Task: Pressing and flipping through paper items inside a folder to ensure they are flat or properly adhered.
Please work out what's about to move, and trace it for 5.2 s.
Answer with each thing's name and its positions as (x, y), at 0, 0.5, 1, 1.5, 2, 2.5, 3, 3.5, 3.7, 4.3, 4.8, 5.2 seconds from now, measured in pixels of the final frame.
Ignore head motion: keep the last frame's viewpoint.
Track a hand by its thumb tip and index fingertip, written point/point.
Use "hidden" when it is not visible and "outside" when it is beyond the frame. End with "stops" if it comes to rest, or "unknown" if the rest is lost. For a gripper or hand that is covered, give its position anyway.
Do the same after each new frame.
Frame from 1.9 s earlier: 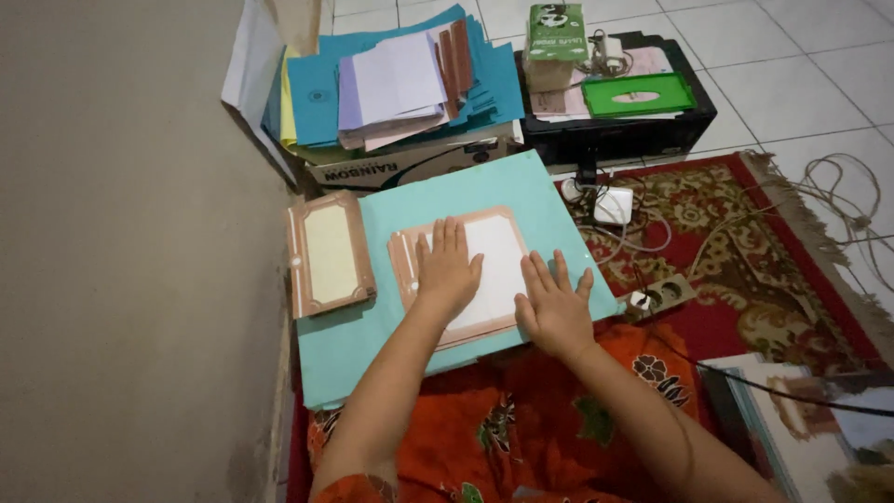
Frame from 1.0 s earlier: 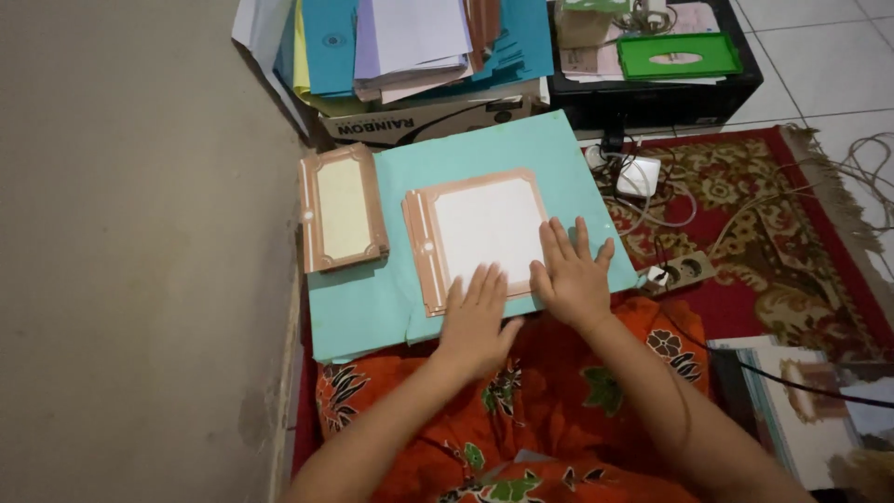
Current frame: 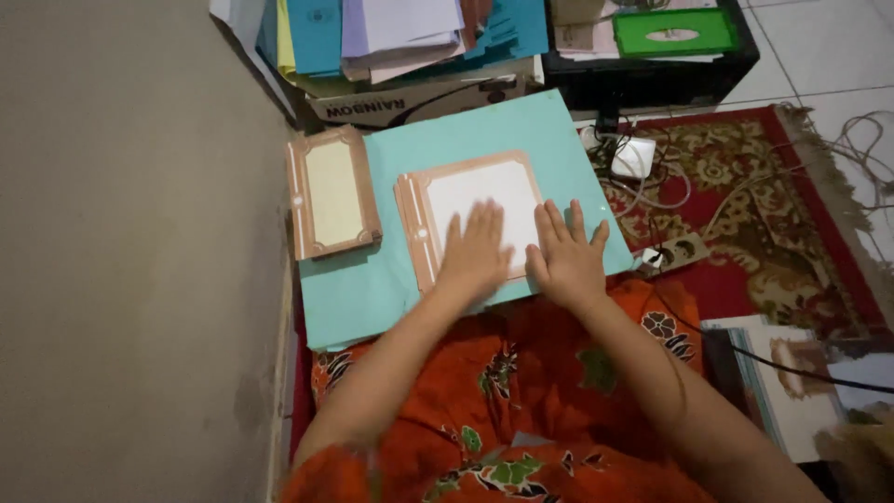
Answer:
left hand: (510, 250)/(497, 210) (524, 297)/(513, 254) (517, 286)/(502, 241) (524, 282)/(503, 234) (538, 314)/(512, 262) (527, 259)/(495, 212) (515, 197)/(478, 168) (471, 327)/(439, 280) (519, 283)/(493, 239) (526, 274)/(500, 228) (540, 296)/(507, 249) (523, 206)/(486, 176)

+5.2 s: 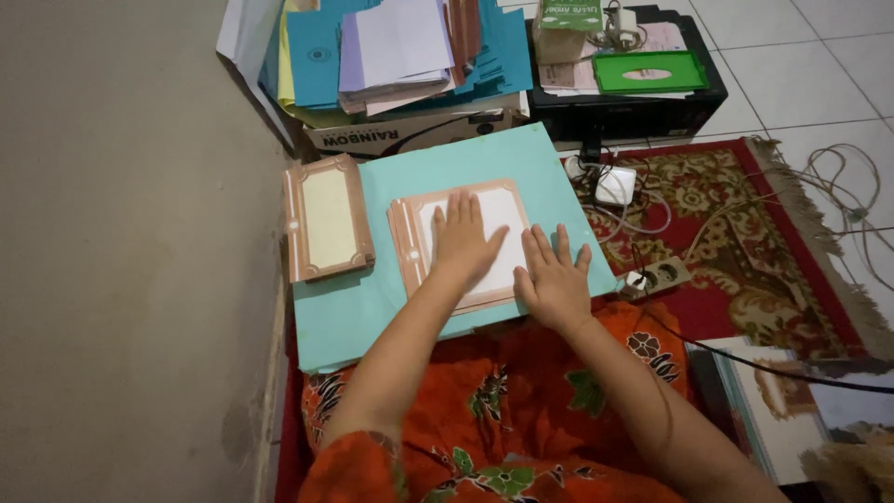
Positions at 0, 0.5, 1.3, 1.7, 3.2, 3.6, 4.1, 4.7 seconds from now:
folded card with brown border: (328, 218) (328, 218) (328, 218) (328, 218) (325, 268) (405, 268) (478, 242) (462, 242)
left hand: (509, 228)/(473, 200) (479, 345)/(447, 302) (521, 294)/(489, 252) (518, 299)/(483, 250) (318, 288)/(266, 294) (411, 305)/(395, 278) (429, 276)/(411, 257) (449, 264)/(429, 238)
right hand: (518, 268)/(525, 233) (517, 266)/(527, 232) (518, 267)/(526, 232) (517, 266)/(526, 231) (524, 261)/(533, 226) (434, 316)/(439, 259) (538, 253)/(545, 232) (492, 272)/(486, 255)

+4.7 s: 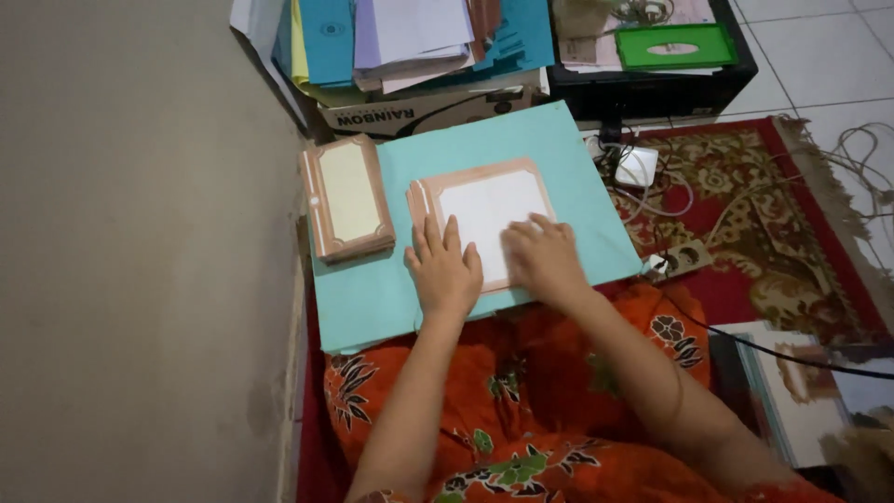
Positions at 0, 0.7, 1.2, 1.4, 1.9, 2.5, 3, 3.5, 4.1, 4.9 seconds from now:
right hand: (515, 255)/(510, 237) (501, 280)/(497, 247) (498, 287)/(497, 253) (492, 268)/(493, 237) (507, 298)/(506, 263) (474, 211)/(482, 185) (487, 239)/(490, 210) (498, 268)/(502, 234) (527, 296)/(530, 258) (504, 287)/(507, 252)

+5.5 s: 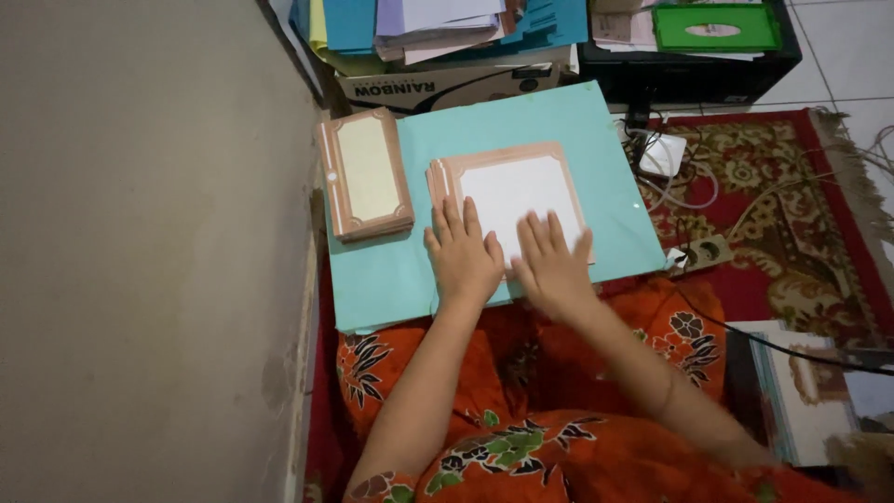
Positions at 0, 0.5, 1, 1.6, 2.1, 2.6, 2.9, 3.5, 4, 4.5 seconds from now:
left hand: (492, 235)/(467, 202) (492, 235)/(468, 200) (494, 235)/(470, 202) (494, 236)/(470, 201) (493, 236)/(469, 203) (493, 234)/(468, 202) (494, 231)/(464, 199) (540, 230)/(532, 190) (540, 286)/(542, 236) (550, 295)/(551, 242)
right hand: (516, 261)/(522, 226) (498, 202)/(508, 171) (538, 271)/(543, 236) (515, 282)/(515, 243) (517, 262)/(513, 226) (497, 194)/(504, 164) (537, 272)/(537, 234) (561, 251)/(575, 215) stops

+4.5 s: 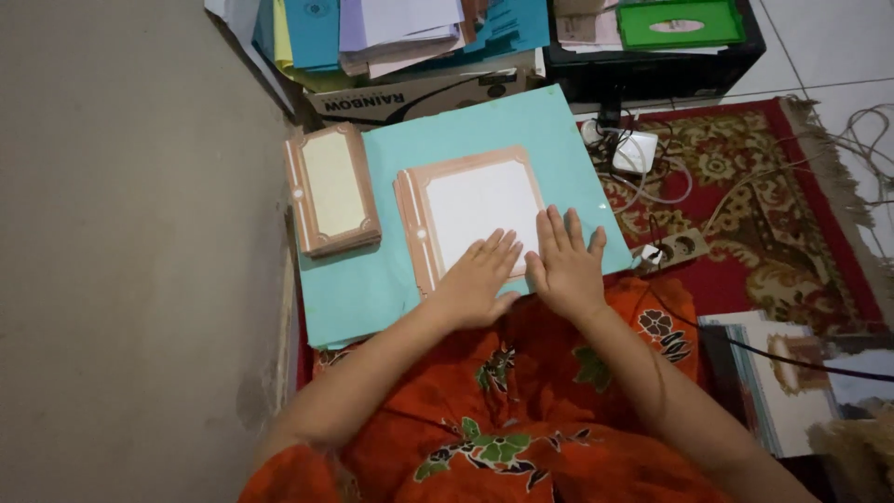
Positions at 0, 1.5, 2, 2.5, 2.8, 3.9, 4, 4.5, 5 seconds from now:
left hand: (518, 298)/(519, 245) (527, 307)/(508, 254) (511, 259)/(487, 213) (512, 197)/(483, 165) (500, 323)/(481, 268) (513, 273)/(506, 221) (502, 227)/(490, 179) (497, 283)/(507, 226) (502, 341)/(492, 270)

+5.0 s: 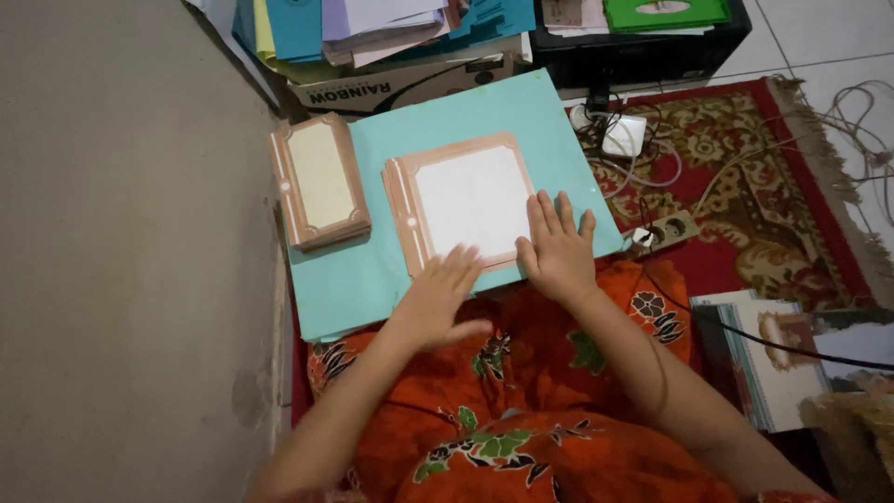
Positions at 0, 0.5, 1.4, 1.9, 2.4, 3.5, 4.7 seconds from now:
folded card with brown border: (320, 179) (320, 179) (320, 179) (320, 179) (320, 179) (411, 211) (466, 203)
left hand: (493, 332)/(482, 261) (516, 249)/(489, 193) (506, 296)/(492, 225) (506, 203)/(473, 156) (440, 296)/(396, 244) (438, 265)/(427, 245) (455, 231)/(425, 199)
right hand: (519, 238)/(532, 199) (519, 239)/(531, 201) (519, 240)/(532, 202) (519, 240)/(531, 203) (519, 240)/(532, 203) (435, 275)/(444, 220) (446, 192)/(459, 156)

